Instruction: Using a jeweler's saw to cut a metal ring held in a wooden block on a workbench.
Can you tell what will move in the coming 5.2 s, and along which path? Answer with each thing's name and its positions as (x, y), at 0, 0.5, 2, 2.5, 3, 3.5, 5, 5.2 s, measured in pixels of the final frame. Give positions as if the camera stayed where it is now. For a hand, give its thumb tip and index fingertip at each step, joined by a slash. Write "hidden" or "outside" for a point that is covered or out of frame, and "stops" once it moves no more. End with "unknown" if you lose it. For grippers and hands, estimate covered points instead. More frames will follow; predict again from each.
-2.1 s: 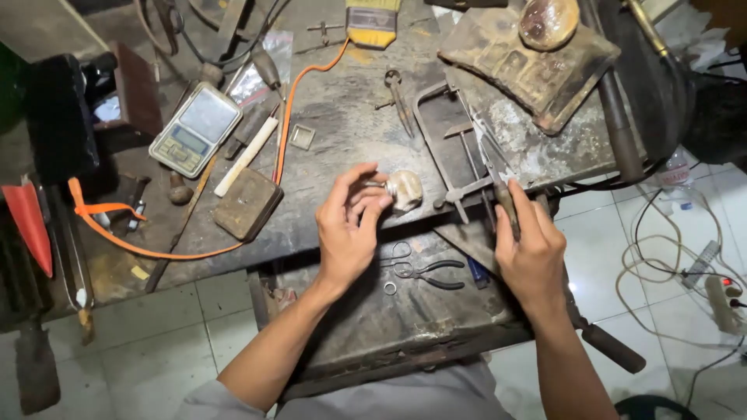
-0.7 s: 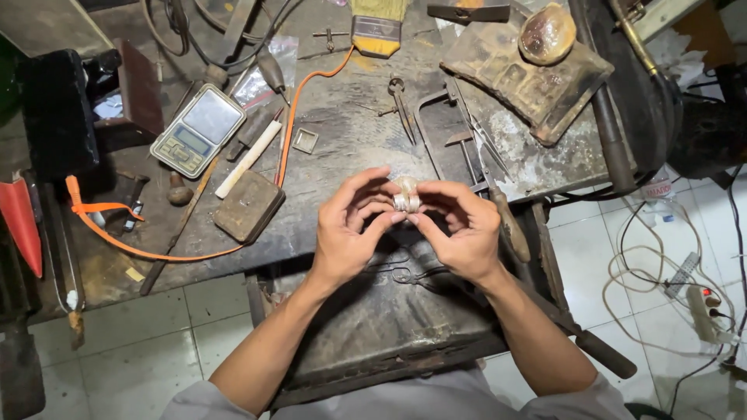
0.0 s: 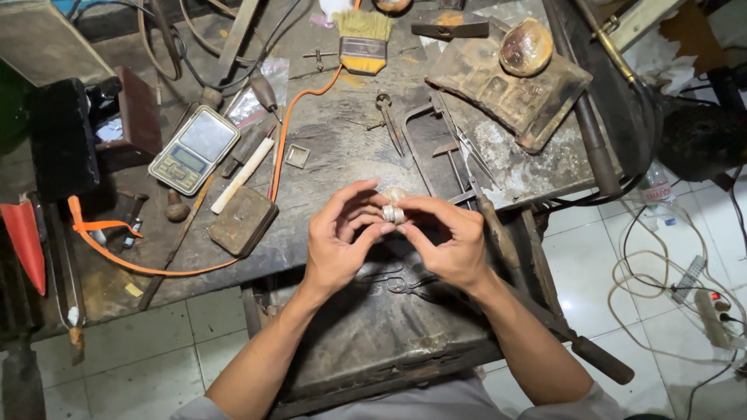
jeweler's saw: (431, 187) (431, 187) (441, 190) (441, 209) (442, 197) (435, 219) (469, 216) (466, 211)
silver ring: (389, 213) (378, 205) (323, 190) stops
silver ring: (398, 216) (392, 210) (354, 207) (354, 207) (354, 207) (354, 207) (377, 203) (391, 206)
white wax candle: (243, 175) (243, 175) (243, 175) (248, 166) (249, 167) (285, 183) (242, 174) (242, 174)
left hand: (393, 225)/(375, 181) (378, 215)/(358, 174) (320, 195)/(307, 221) (230, 180)/(220, 174) (255, 179)/(236, 179) (278, 204)/(280, 200) (378, 205)/(377, 198) (394, 211)/(386, 195)
right hand: (401, 220)/(399, 203) (399, 215)/(397, 201) (484, 216)/(486, 195) (441, 264)/(434, 245) (446, 265)/(442, 247) (419, 293)/(427, 259) (440, 288)/(445, 258) (439, 285)/(445, 251)

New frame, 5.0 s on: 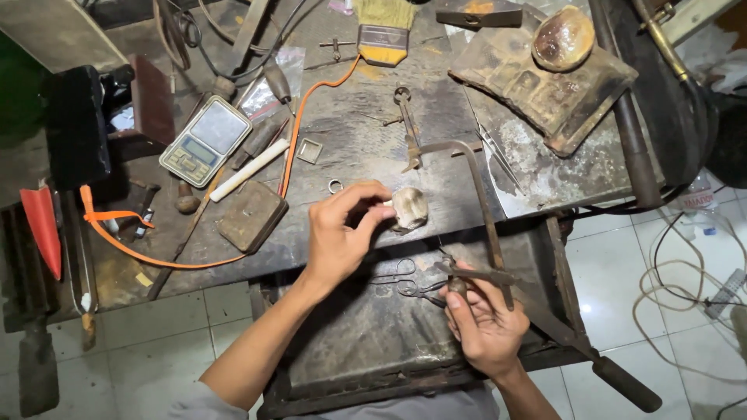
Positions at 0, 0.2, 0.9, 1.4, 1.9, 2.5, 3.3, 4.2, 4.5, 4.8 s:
jeweler's saw: (487, 222) (484, 217) (453, 211) (445, 209) (453, 233) (451, 220) (444, 200) (452, 226) stops
silver ring: (389, 205) (403, 209) stops
left hand: (390, 206)/(389, 199) (406, 213)/(398, 197) (410, 216)/(409, 200) (406, 212)/(405, 205) stops
right hand: (452, 297)/(459, 265) (450, 293)/(459, 258) (442, 288)/(455, 251) (443, 284)/(443, 263) (443, 299)/(441, 275) (453, 306)/(449, 279) (439, 274)/(436, 248) (446, 307)/(446, 282) (445, 306)/(448, 280) (441, 299)/(441, 273)

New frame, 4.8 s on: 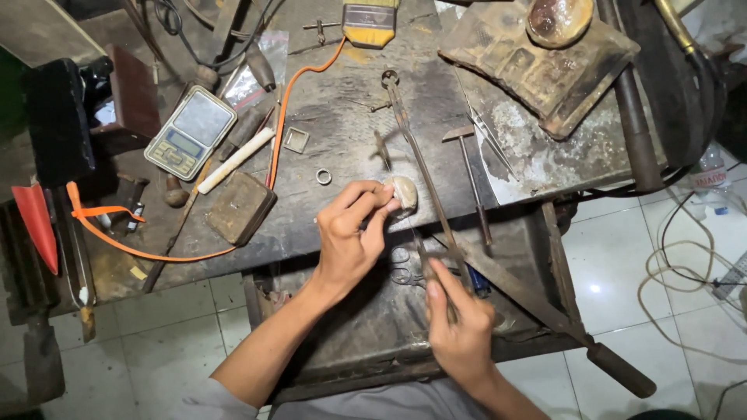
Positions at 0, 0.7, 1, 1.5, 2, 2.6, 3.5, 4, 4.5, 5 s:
jeweler's saw: (440, 212) (431, 190) (434, 198) (433, 213) (436, 193) (440, 221) (431, 210) (430, 195) (437, 226) (439, 220)
right hand: (431, 288)/(432, 262) (424, 266)/(425, 239) (427, 271)/(428, 246) (428, 293)/(430, 267) (429, 277)/(433, 250) (437, 299)/(439, 275) (424, 285)/(427, 261) (426, 272)/(426, 247) (429, 298)/(430, 274) (434, 301)/(435, 275)

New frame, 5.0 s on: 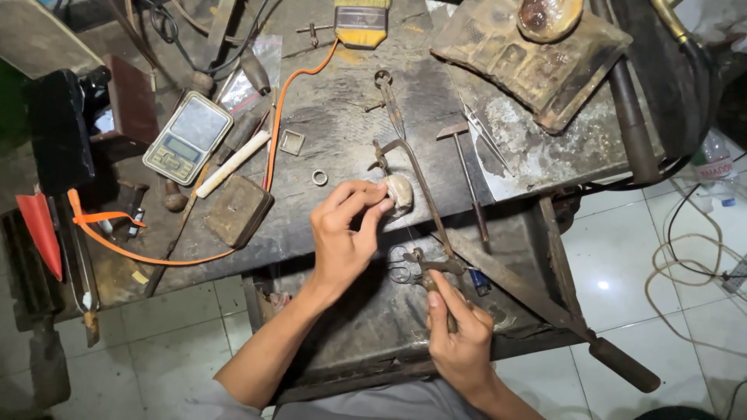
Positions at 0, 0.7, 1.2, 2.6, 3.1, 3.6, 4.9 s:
jeweler's saw: (435, 217) (433, 213) (448, 201) (430, 189) (443, 209) (427, 183) (424, 180)
right hand: (432, 298)/(432, 272) (429, 295)/(430, 268) (439, 277)/(439, 252) (428, 269)/(428, 243) (449, 297)/(447, 269) (433, 264)/(430, 237) (433, 267)/(430, 234)

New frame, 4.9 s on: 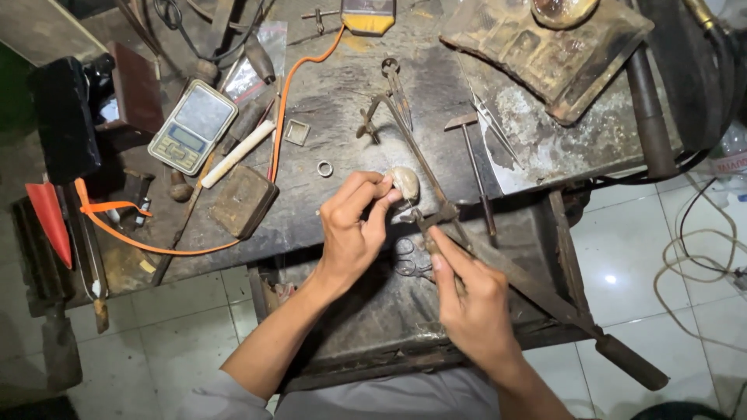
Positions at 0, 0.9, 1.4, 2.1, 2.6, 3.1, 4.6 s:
jeweler's saw: (428, 173) (476, 204) (432, 179) (428, 189) (442, 203) (431, 180) (436, 196)
right hand: (437, 261)/(434, 228) (460, 291)/(465, 265) (433, 263)/(433, 236) (430, 269)/(430, 241) (445, 285)/(444, 258) (429, 261)/(430, 234) (435, 273)/(435, 247)

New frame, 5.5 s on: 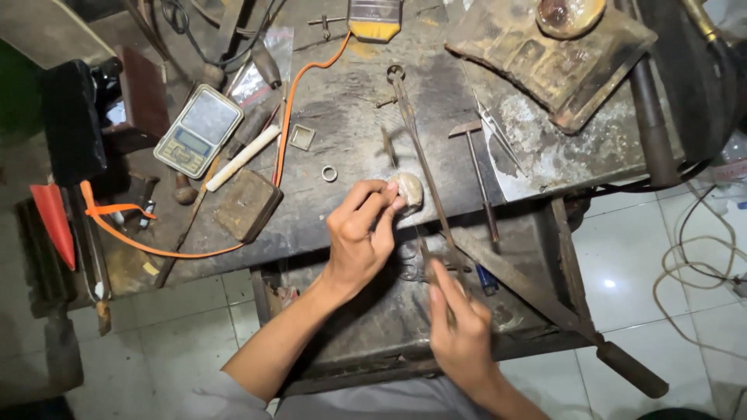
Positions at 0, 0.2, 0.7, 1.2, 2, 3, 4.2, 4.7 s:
jeweler's saw: (437, 204) (432, 190) (437, 215) (432, 186) (497, 197) (548, 173) (523, 173) (523, 173)
silver ring: (398, 195) (395, 194) (397, 195) (395, 193) (395, 192) (380, 200) (359, 211) (359, 211)
white wax candle: (244, 157) (244, 157) (244, 157) (244, 157) (244, 157) (244, 157) (252, 147) (246, 139)
left hand: (397, 196)/(395, 196) (394, 195)/(394, 193) (394, 195)/(393, 202) (394, 194)/(393, 203) (395, 196)/(392, 198) (379, 210)/(369, 201) (240, 157)/(229, 155) (236, 151)/(225, 149)
right hand: (432, 293)/(434, 264) (425, 268)/(428, 242) (432, 292)/(435, 267) (425, 267)/(428, 241) (462, 274)/(469, 251) (499, 242)/(508, 223) (477, 250)/(491, 229) (476, 250)/(491, 232)

